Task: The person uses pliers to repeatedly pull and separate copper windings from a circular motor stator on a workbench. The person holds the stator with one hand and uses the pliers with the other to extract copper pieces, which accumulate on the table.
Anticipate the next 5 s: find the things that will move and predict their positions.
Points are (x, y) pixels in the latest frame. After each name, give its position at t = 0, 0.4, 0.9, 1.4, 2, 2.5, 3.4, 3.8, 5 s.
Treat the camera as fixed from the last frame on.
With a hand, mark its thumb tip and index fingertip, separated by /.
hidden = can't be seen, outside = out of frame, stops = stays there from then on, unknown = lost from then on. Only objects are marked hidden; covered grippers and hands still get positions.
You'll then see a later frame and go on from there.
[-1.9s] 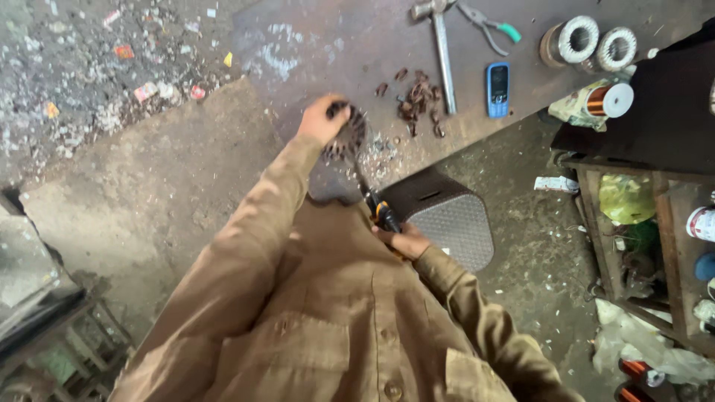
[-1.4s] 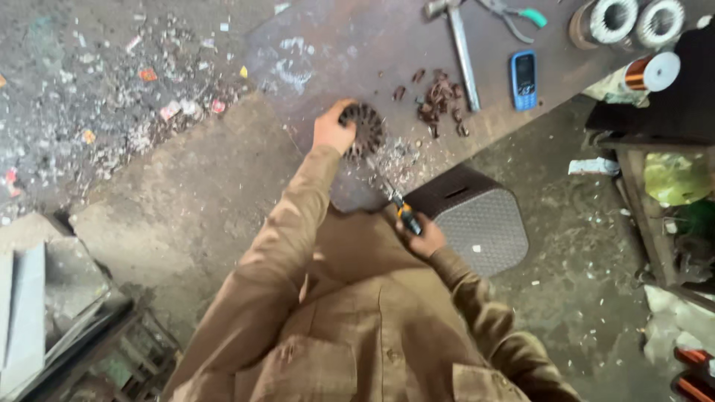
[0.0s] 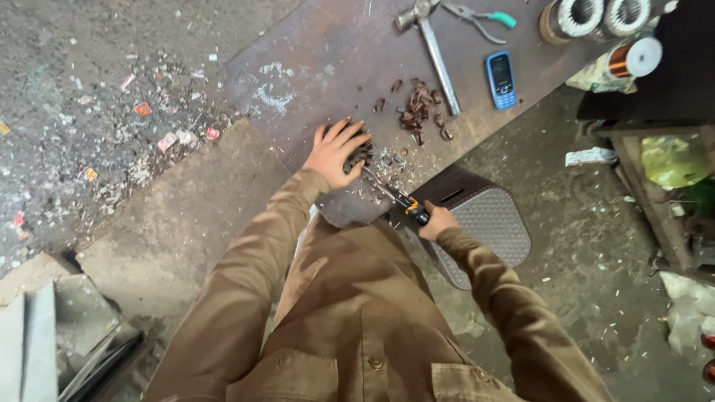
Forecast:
black and orange handled pliers: (402, 200) (395, 204) (396, 198) (391, 204) (396, 206) (392, 221) (408, 215) (416, 207) (399, 204)
left hand: (358, 165)/(366, 134) (352, 151)/(370, 124) (343, 112)/(334, 122) (344, 111)/(335, 124) (348, 109)/(341, 119) (331, 119)/(330, 128) (330, 115)/(329, 127) (331, 115)/(330, 129) (341, 118)/(337, 130)
right hand: (420, 225)/(424, 200) (404, 224)/(415, 215) (407, 231)/(409, 221) (405, 229)/(408, 210) (407, 230)/(407, 207) (406, 247)/(410, 223) (427, 246)/(424, 220) (433, 232)/(434, 208) (408, 229)/(415, 211)

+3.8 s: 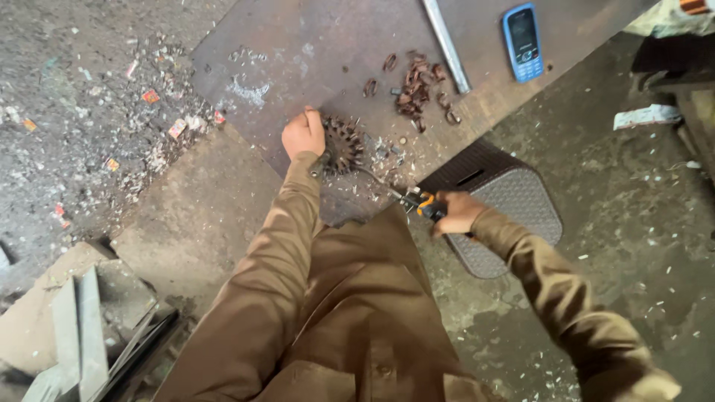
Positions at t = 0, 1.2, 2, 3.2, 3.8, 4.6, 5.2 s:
black and orange handled pliers: (413, 201) (398, 195) (396, 209) (390, 212) (391, 220) stops
right hand: (431, 231)/(435, 200) (407, 223)/(416, 201) (404, 238)/(409, 210) (404, 245)/(401, 219) (407, 255)/(400, 237) (404, 257)/(402, 242) (400, 255)/(402, 241)

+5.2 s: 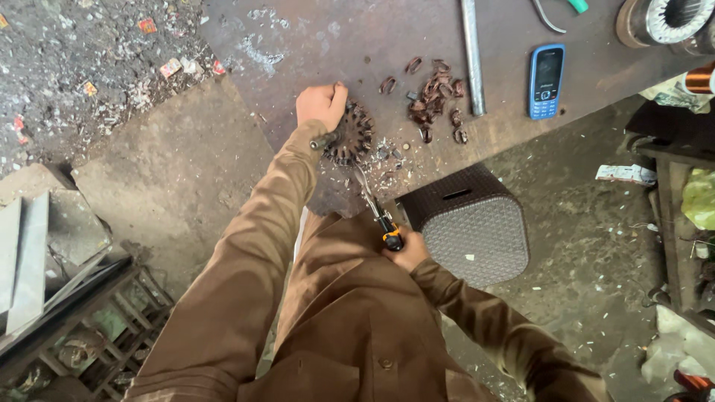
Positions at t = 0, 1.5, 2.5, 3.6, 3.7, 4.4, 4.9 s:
dark round slotted motor stator: (347, 133) (347, 136) (354, 139) (356, 135) (355, 131) (365, 125) (425, 100)
black and orange handled pliers: (382, 220) (375, 225) (392, 208) (395, 202) (396, 200) (422, 217) (479, 192)
left hand: (341, 87)/(336, 101) (342, 88)/(336, 105) (344, 87)/(338, 104) (343, 82)/(336, 97) (342, 81)/(335, 96) (356, 75)/(343, 88) (461, 199)/(471, 153)
right hand: (386, 253)/(390, 239) (376, 260)/(380, 253) (398, 234)/(411, 205) (402, 222)/(411, 197) (402, 223)/(411, 197) (416, 251)/(435, 223) (470, 226)/(510, 197)

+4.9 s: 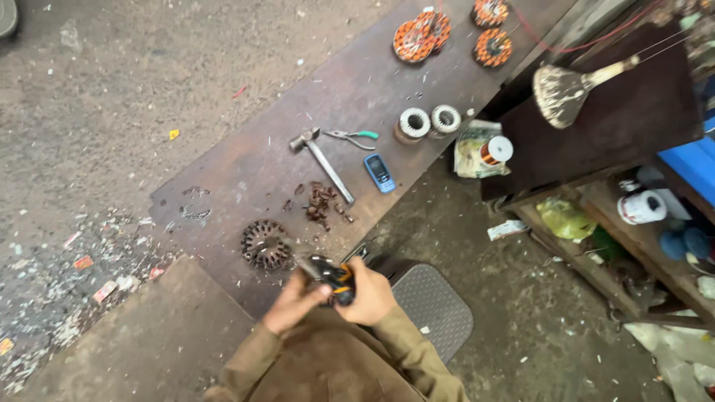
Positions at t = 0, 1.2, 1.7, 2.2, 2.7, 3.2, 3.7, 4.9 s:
dark round slotted motor stator: (267, 245) (287, 234) (285, 257) (287, 257) (289, 256) stops
black and orange handled pliers: (332, 277) (374, 248) (368, 281) (361, 290) (353, 287) (360, 271) (359, 284) (366, 285)
left hand: (327, 289)/(321, 260) (296, 229)/(262, 209) (286, 244)/(283, 238) (271, 234)/(275, 242) stops
right hand: (335, 300)/(344, 266) (374, 280)/(386, 274) (382, 295)/(400, 308) (375, 301)/(399, 314) (364, 300)/(393, 310) (372, 298)/(388, 281) (370, 302)/(377, 293) (387, 311)/(394, 300)

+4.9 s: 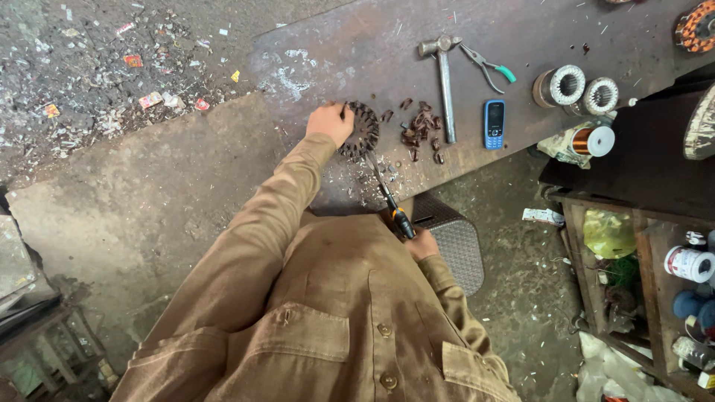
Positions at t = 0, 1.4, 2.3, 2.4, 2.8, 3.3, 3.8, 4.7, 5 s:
dark round slotted motor stator: (356, 131) (353, 126) (350, 132) (348, 132) (349, 133) (349, 131) (344, 129) stops
black and orange handled pliers: (392, 205) (386, 200) (389, 204) (388, 203) (399, 193) (390, 196) (389, 196) (385, 201) (378, 198)
left hand: (349, 108)/(344, 111) (349, 128)/(337, 95) (344, 130)/(334, 97) (345, 131)/(335, 98) (348, 135)/(343, 101) (344, 126)/(343, 93) stops
right hand: (397, 239)/(406, 234) (389, 225)/(398, 220) (404, 236)/(403, 227) (404, 236)/(403, 231) (413, 219)/(414, 209) (404, 215)/(407, 204) (404, 219)/(412, 207) (395, 221)/(399, 215) (387, 222)/(398, 208)

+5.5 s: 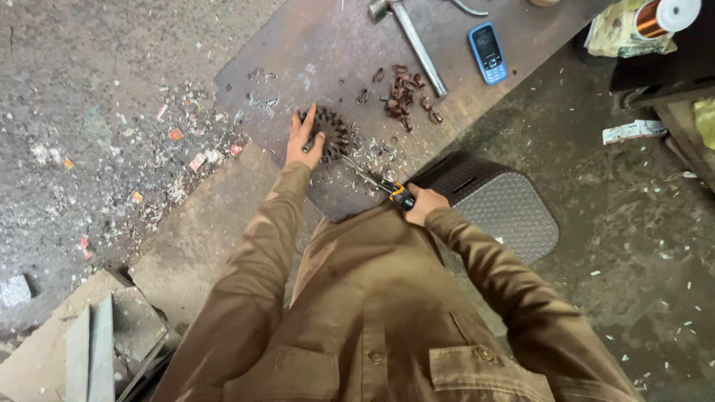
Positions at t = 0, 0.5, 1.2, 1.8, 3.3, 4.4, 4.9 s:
dark round slotted motor stator: (326, 135) (330, 134) (328, 133) (325, 133) (342, 147) (356, 140) (341, 150)
black and orange handled pliers: (389, 188) (385, 195) (387, 194) (388, 196) (391, 209) (429, 222) (400, 183)
left hand: (322, 135)/(313, 105) (323, 135)/(310, 104) (322, 135)/(312, 105) (320, 135)/(310, 105) (336, 137)/(339, 110) (345, 146)/(326, 121) (337, 164)/(327, 148)
right hand: (406, 210)/(407, 192) (395, 214)/(404, 197) (398, 215)/(402, 200) (398, 223)/(407, 201) (401, 231)/(409, 204) (414, 253)/(436, 241) (404, 219)/(430, 179)

